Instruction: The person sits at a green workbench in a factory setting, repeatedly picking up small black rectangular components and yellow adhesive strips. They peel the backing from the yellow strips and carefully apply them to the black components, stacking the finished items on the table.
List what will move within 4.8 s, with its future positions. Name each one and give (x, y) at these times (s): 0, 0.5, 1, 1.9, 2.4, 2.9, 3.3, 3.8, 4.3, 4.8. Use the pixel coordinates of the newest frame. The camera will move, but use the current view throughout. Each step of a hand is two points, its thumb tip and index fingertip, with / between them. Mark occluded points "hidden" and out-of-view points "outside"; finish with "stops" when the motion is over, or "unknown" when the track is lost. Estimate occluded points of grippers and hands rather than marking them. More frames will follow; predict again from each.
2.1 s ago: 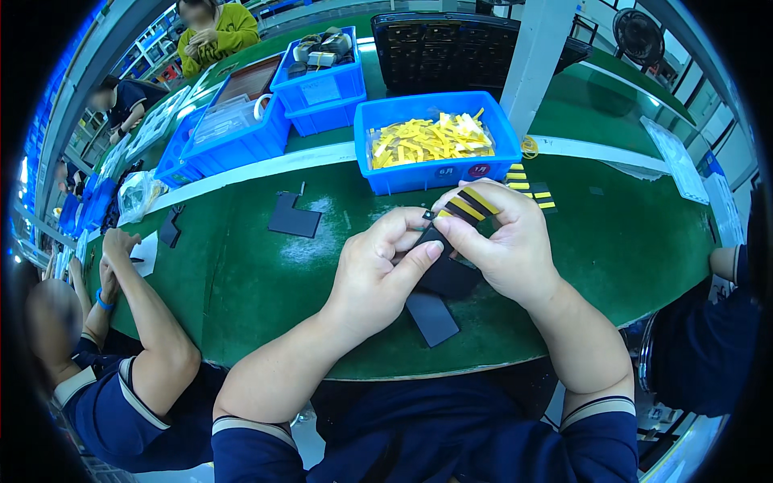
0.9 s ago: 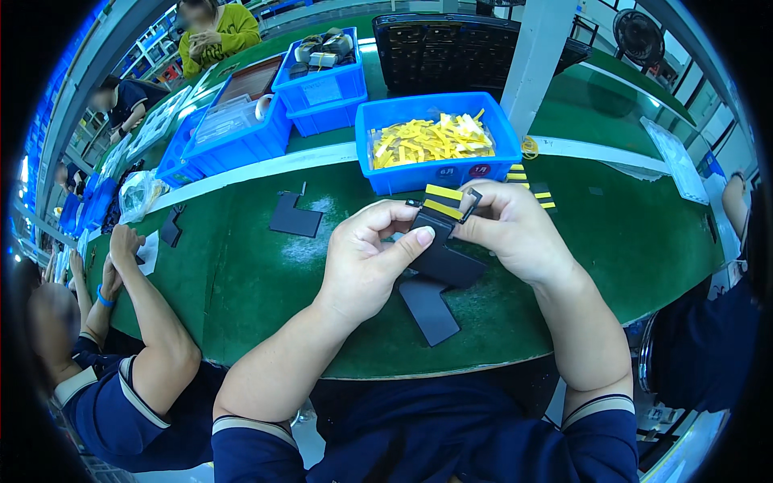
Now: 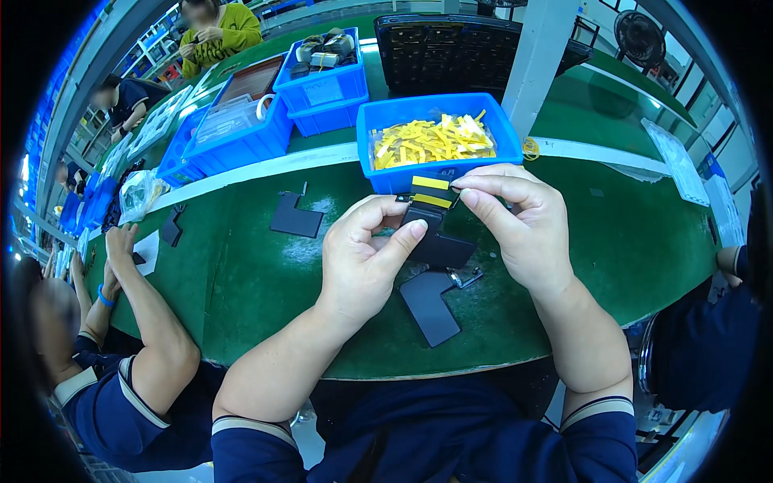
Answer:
black L-shaped battery: (430, 240) (435, 243) (441, 252) (429, 250) (429, 239) (432, 244) (447, 256) (438, 273) (436, 277) (428, 275)
yellow and black striped adhesive sheet: (430, 187) (435, 184) (440, 188) (431, 183) (440, 199) (447, 200) (455, 199) (488, 216) (483, 208) (482, 219)
small yellow backing strip: (431, 200) (434, 201) (437, 205) (428, 199) (436, 205) (443, 212) (449, 217) (457, 251) (462, 256) (459, 245)
left hand: (418, 228)/(410, 209) (419, 228)/(415, 215) (424, 233)/(421, 216) (426, 230)/(419, 214) (434, 244)/(430, 225) (436, 245)/(428, 226) (432, 241)/(428, 223) (434, 255)/(435, 244) (439, 257)/(432, 234) (434, 247)/(433, 228)
right hand: (467, 196)/(462, 186) (469, 198)/(468, 195) (465, 208)/(464, 196) (448, 232)/(445, 215) (451, 236)/(459, 223) (453, 235)/(458, 217) (485, 172)/(465, 156) (469, 236)/(458, 232) (460, 220)/(455, 222) (459, 234)/(454, 235)

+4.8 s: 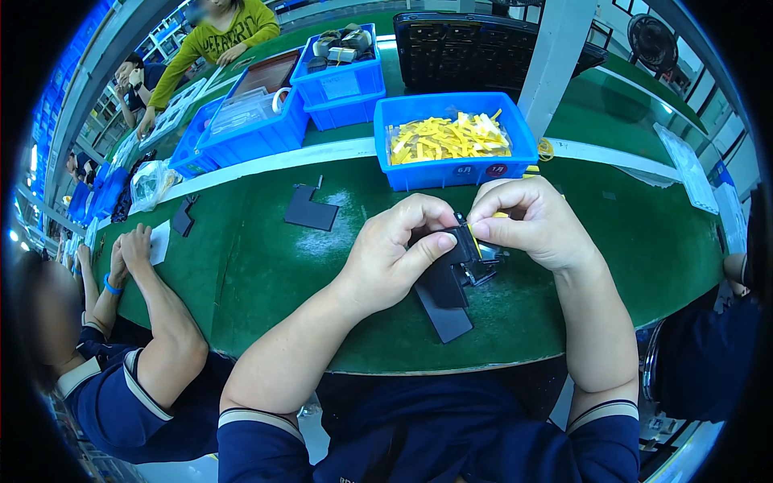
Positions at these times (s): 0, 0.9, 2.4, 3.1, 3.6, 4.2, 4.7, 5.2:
black L-shaped battery: (444, 270) (312, 205) stops
black L-shaped battery: (446, 318) (446, 318) (451, 246) (449, 237) (450, 238) (463, 257) (456, 261) (454, 256)
yellow and black striped adhesive sheet: (499, 217) (484, 194) (483, 177) (471, 191) (475, 200) (491, 199) (470, 192) (486, 177)
small yellow backing strip: (475, 243) (434, 230) hidden hidden hidden hidden hidden hidden
left hand: (450, 243)/(449, 224) (326, 172)/(310, 171) (441, 223)/(443, 211) (440, 221)/(439, 200) (442, 223)/(440, 202) (451, 234)/(454, 214) (445, 230)/(449, 215) (451, 236)/(451, 216)
right hand: (476, 231)/(470, 232) (469, 205)/(474, 193) (494, 185)/(485, 148) (482, 195)/(476, 182) (483, 193)/(479, 190) (481, 213)/(484, 209) (480, 223)/(473, 203) (500, 190)/(488, 158)

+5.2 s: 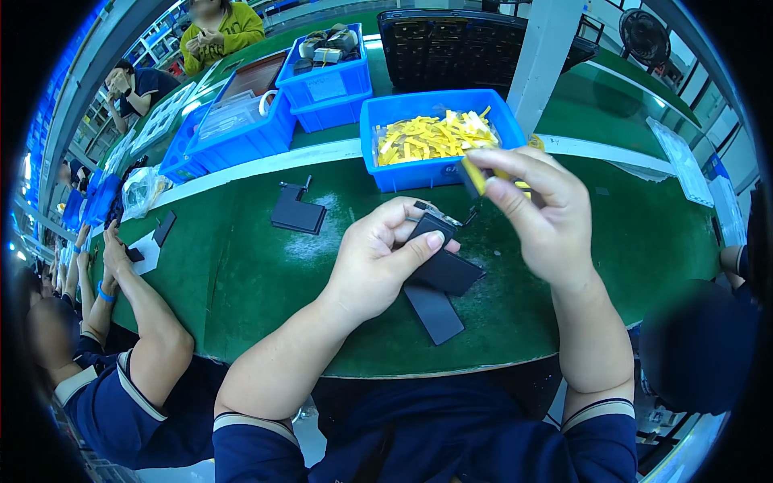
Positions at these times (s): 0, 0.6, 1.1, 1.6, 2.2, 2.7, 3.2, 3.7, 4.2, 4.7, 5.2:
black L-shaped battery: (440, 260) (441, 264) (440, 267) (445, 268) (446, 253) (442, 258) (432, 234) (440, 241) (448, 249) (447, 270) (450, 269)
yellow and black striped adhesive sheet: (473, 176) (459, 208) (458, 210) (465, 210) (460, 199) (496, 156) (472, 185) (444, 217) (459, 226) (475, 235) (472, 209)
small yellow backing strip: hidden (452, 218) (452, 220) (447, 214) (446, 204) (454, 216) (426, 188) (439, 199) (451, 209) (462, 246) (460, 232)
left hand: (439, 237)/(439, 217) (443, 238)/(444, 226) (443, 240)/(444, 228) (444, 245)/(447, 230) (435, 232)/(440, 216) (430, 237)/(436, 224) (425, 222)/(420, 204) (441, 246)/(437, 227) (435, 237)/(427, 219) (438, 251)/(444, 238) (442, 258)/(443, 238)
right hand: (488, 190)/(475, 157) (466, 215)/(462, 200) (465, 214)/(463, 202) (453, 219)/(455, 203) (461, 218)/(458, 197) (499, 171)/(505, 169) (458, 222)/(454, 195) (457, 237)/(462, 224) (487, 183)/(475, 157) (476, 224)/(463, 216) (468, 220)/(463, 224)

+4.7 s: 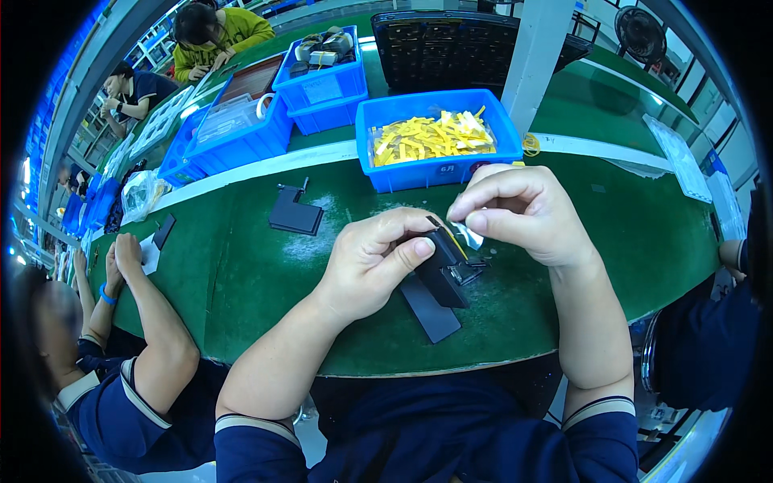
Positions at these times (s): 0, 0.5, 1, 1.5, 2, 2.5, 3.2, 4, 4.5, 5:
black L-shaped battery: (440, 268) (441, 267) (290, 206) stops
black L-shaped battery: (431, 312) (431, 312) (431, 312) (431, 312) (431, 312) (443, 263) (438, 264) (438, 262) (436, 252) (418, 260)
yellow and black striped adhesive sheet: (467, 233) (465, 208) (463, 190) (429, 229) (458, 182) (441, 209) (445, 210) (444, 210) hidden hidden
left hand: (432, 250)/(437, 237) (435, 256)/(436, 237) (273, 178)/(263, 170) (421, 232)/(420, 198) (442, 290)/(421, 237) (430, 240)/(429, 233) (428, 234)/(433, 221) (427, 235)/(432, 221) (422, 230)/(425, 215) (413, 229)/(422, 222)
right hand: (468, 222)/(455, 214) (461, 219)/(456, 223) (467, 195)/(463, 180) (441, 219)/(440, 212) (465, 187)/(465, 179) (452, 214)/(450, 204) (457, 212)/(452, 203) (450, 216)/(451, 204) (452, 219)/(443, 199) (460, 215)/(464, 208)

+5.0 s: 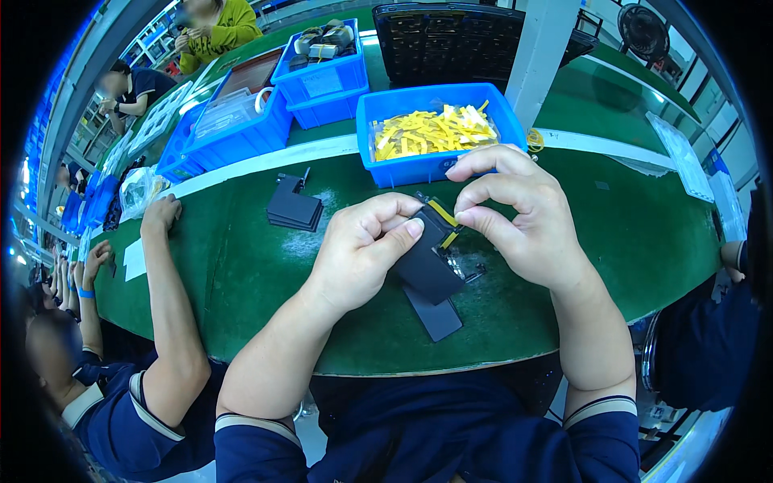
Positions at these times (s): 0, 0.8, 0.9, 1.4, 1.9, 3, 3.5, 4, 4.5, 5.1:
black L-shaped battery: (424, 261) (407, 218) (420, 227) (434, 230) (442, 245) (437, 236) (438, 239) (437, 240) (443, 246) (446, 262)
small yellow backing strip: (443, 214) (397, 163) (418, 174) hidden hidden (437, 198) (429, 190) (429, 189) (435, 195) (441, 203)
left hand: (417, 226)/(426, 219) (390, 188)/(393, 180) (404, 199)/(407, 191) (428, 233)/(425, 213) (436, 238)/(429, 222) (417, 224)/(413, 197) (417, 213)/(419, 195) (416, 217)/(413, 196) (419, 220)/(420, 204) (420, 225)/(427, 208)
right hand: (466, 213)/(471, 205) (468, 184)/(463, 170) (469, 194)/(461, 169) (449, 228)/(456, 212) (449, 227)/(458, 212) (479, 180)/(471, 178) (475, 184)/(469, 169) (469, 188)/(466, 178) (469, 193)/(475, 191) (467, 216)/(454, 197)

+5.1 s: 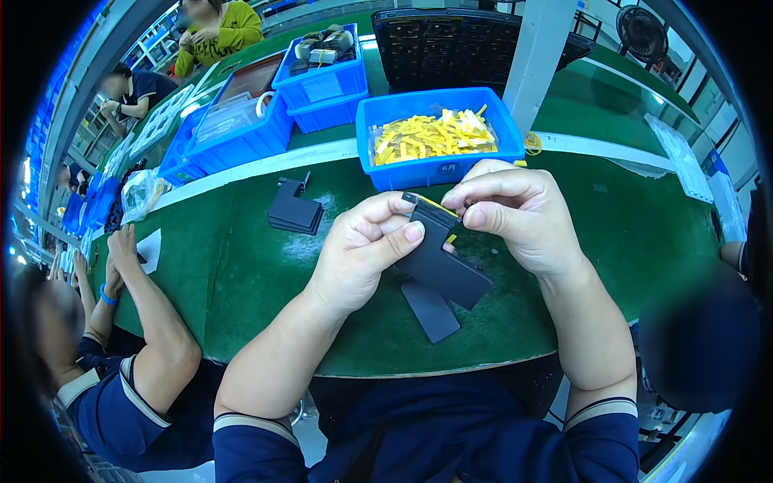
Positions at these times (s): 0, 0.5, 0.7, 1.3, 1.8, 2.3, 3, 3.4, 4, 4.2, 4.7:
black L-shaped battery: (441, 261) (444, 271) (443, 267) (369, 207) (300, 211) stops
black L-shaped battery: (430, 310) (430, 310) (430, 310) (430, 310) (430, 310) (430, 310) (430, 310) (430, 310) (430, 310) (430, 310) (438, 288)
yellow and black striped adhesive sheet: hidden hidden hidden hidden hidden (517, 180) (485, 186) (451, 192) (483, 168) (479, 172) (489, 190)
small yellow backing strip: (437, 205) (466, 242) (467, 242) (453, 222) stops
left hand: (417, 227)/(424, 210) (431, 253)/(427, 232) (435, 250)/(426, 230) (354, 181)/(348, 170) (289, 173)/(239, 154) (318, 206)/(267, 167) (428, 234)/(437, 218) (424, 215)/(419, 208) (408, 225)/(401, 215) (398, 225)/(391, 207) (450, 289)/(435, 241)
right hand: (463, 217)/(449, 199) (465, 224)/(453, 225) (464, 228)/(454, 229) (460, 200)/(466, 201) (510, 156)/(502, 150) (523, 181)/(538, 182) (466, 235)/(467, 235) (440, 213)/(442, 206) (452, 191)/(457, 192) (450, 192)/(456, 197) (459, 198)/(458, 181)

